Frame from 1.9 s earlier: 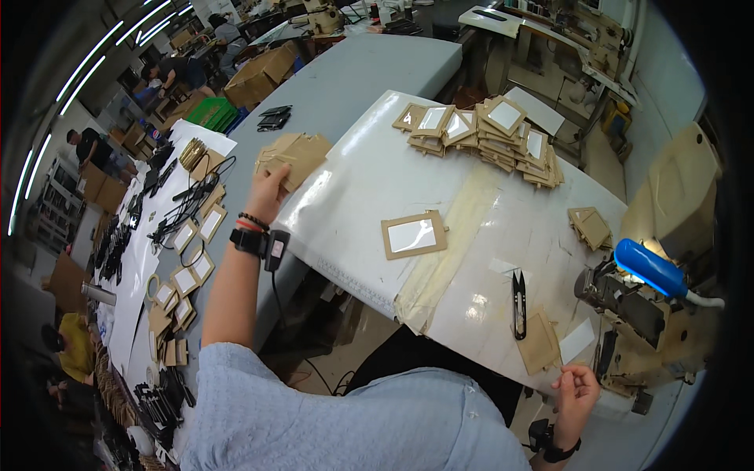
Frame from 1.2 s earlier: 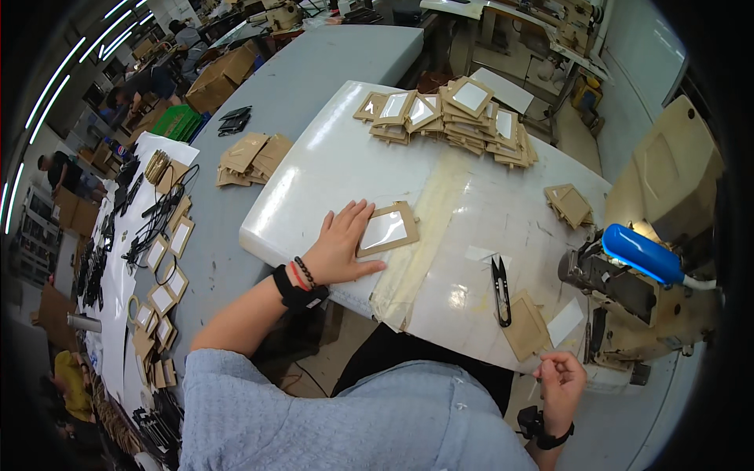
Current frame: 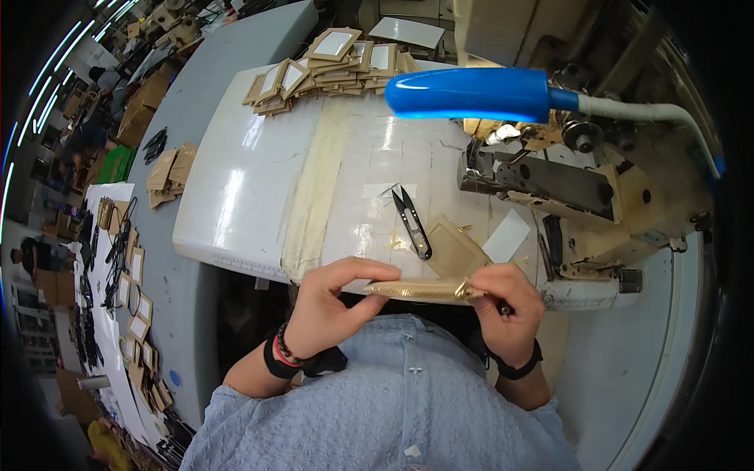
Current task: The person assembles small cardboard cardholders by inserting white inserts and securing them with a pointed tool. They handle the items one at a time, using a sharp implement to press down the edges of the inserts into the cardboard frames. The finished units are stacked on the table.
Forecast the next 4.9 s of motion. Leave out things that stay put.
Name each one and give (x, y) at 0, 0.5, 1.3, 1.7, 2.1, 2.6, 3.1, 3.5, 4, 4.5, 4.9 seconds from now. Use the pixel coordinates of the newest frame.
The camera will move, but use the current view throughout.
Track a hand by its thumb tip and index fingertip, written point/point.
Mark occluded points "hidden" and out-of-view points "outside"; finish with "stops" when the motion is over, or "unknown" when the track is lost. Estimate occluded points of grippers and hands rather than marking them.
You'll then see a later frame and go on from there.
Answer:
tan cardholder with white window: (421, 288) (408, 279) (401, 276) (420, 279) (409, 284) (355, 251) (141, 184) (159, 163) stops
bunch of tan cardholders: (139, 326) (139, 326) (139, 326) (139, 326) (139, 326) (139, 326) (139, 326) (139, 326) (139, 326) (139, 326) (138, 342)
thin metal pointed tool: (503, 309) (499, 310) (491, 313) (485, 313) (455, 266) (483, 297) (539, 289) (527, 293) hidden hidden hidden
left hand: (387, 297)/(395, 271) (357, 290)/(357, 291) (371, 297)/(365, 306) (390, 295)/(389, 275) (410, 300)/(412, 273) (335, 244)/(345, 226) (147, 186)/(145, 181) (154, 169)/(147, 170) (261, 243)/(259, 217) (209, 274)/(203, 267) (172, 343)/(135, 326)
right hand: (469, 293)/(468, 284) (458, 314)/(456, 312) (463, 298)/(464, 283) (456, 286)/(456, 275) (437, 294)/(446, 273) (449, 285)/(471, 244) (527, 290)/(531, 273) (514, 298)/(521, 281) (462, 289)/(485, 242) (462, 280)/(470, 249) (442, 276)/(438, 242)

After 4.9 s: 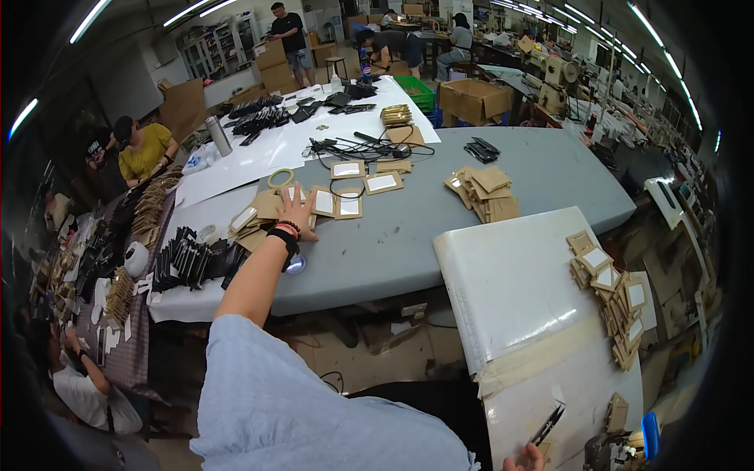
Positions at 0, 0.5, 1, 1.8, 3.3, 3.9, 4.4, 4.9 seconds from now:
bunch of tan cardholders: (309, 205) (306, 202) (306, 206) (511, 257) (544, 322) stops
tan cardholder with white window: hidden hidden hidden hidden (527, 443) (532, 446) (536, 428) (530, 430)
thin metal pointed tool: hidden hidden hidden hidden hidden hidden outside (529, 470)
left hand: (317, 240)/(315, 192) (308, 243)/(323, 202) (309, 215)/(318, 202) (491, 283)/(519, 277) (518, 407)/(534, 400) (525, 424)/(516, 434) (518, 441)/(523, 434) (509, 447)/(523, 432)
right hand: (505, 462)/(528, 446) (498, 454)/(519, 438) (500, 452)/(521, 432) (499, 463)/(521, 447) (540, 468)/(534, 462) outside/(535, 464) (551, 453)/(568, 449) (527, 453)/(544, 449)

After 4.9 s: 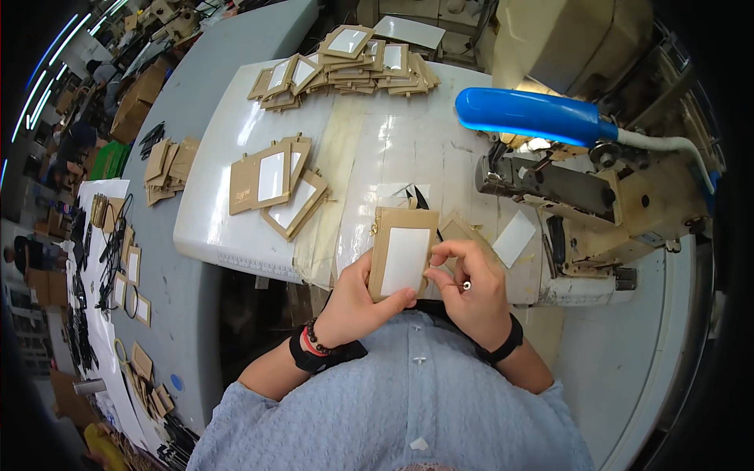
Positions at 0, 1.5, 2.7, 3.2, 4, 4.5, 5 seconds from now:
tan cardholder with white window: (404, 256) (384, 242) (397, 270) (397, 270) (400, 273) (408, 280) (412, 287)
thin metal pointed tool: (461, 280) hidden (432, 292) (430, 292) (431, 299) (430, 312) (433, 319)
left hand: (410, 290)/(407, 259) (390, 273)/(391, 236) unknown
right hand: (434, 271)/(441, 253) (514, 273)/(517, 260) (449, 308)/(439, 285) (451, 309)/(438, 287) (439, 305)/(442, 297) (432, 312)/(445, 310) (434, 323)/(448, 316)

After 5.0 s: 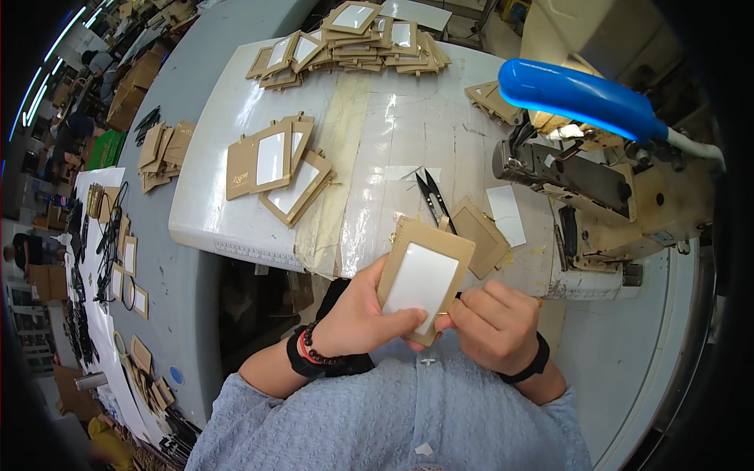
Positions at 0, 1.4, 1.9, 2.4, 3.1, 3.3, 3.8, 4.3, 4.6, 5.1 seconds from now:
tan cardholder with white window: (423, 279) (405, 261) (405, 260) (408, 261) (415, 267) (411, 263) (408, 261) (408, 261) (409, 263) (415, 271)
thin metal pointed tool: (445, 313) (442, 290) (441, 290) (439, 292) (442, 300) (458, 278) (440, 290) (440, 292) (439, 296) (437, 309)
left hand: (423, 312)/(425, 261) (416, 294)/(404, 243) (416, 293)/(404, 241) (416, 294)/(407, 241) (421, 298)/(416, 250) (421, 293)/(413, 247) (417, 289)/(408, 244) (418, 292)/(406, 244) (419, 293)/(407, 245) (422, 301)/(415, 254)
right hand: (445, 318)/(461, 311) (460, 305)/(455, 285) (457, 299)/(453, 286) (437, 299)/(448, 292) (451, 304)/(455, 301) (469, 294)/(465, 280) (460, 306)/(454, 288) (454, 301)/(453, 289) (448, 300)/(452, 293) (456, 320)/(449, 305)

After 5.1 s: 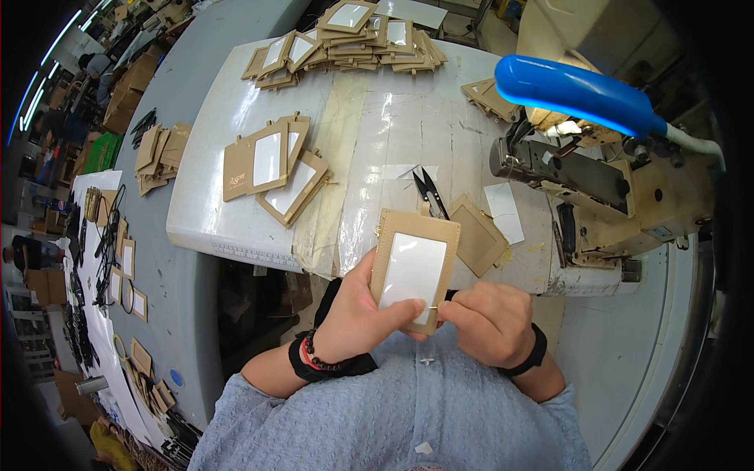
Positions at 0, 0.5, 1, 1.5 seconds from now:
thin metal pointed tool: (436, 307) (446, 293) stops
right hand: (456, 319)/(448, 304) (455, 297)/(460, 289) (462, 306)/(454, 299) (462, 303)/(460, 293)

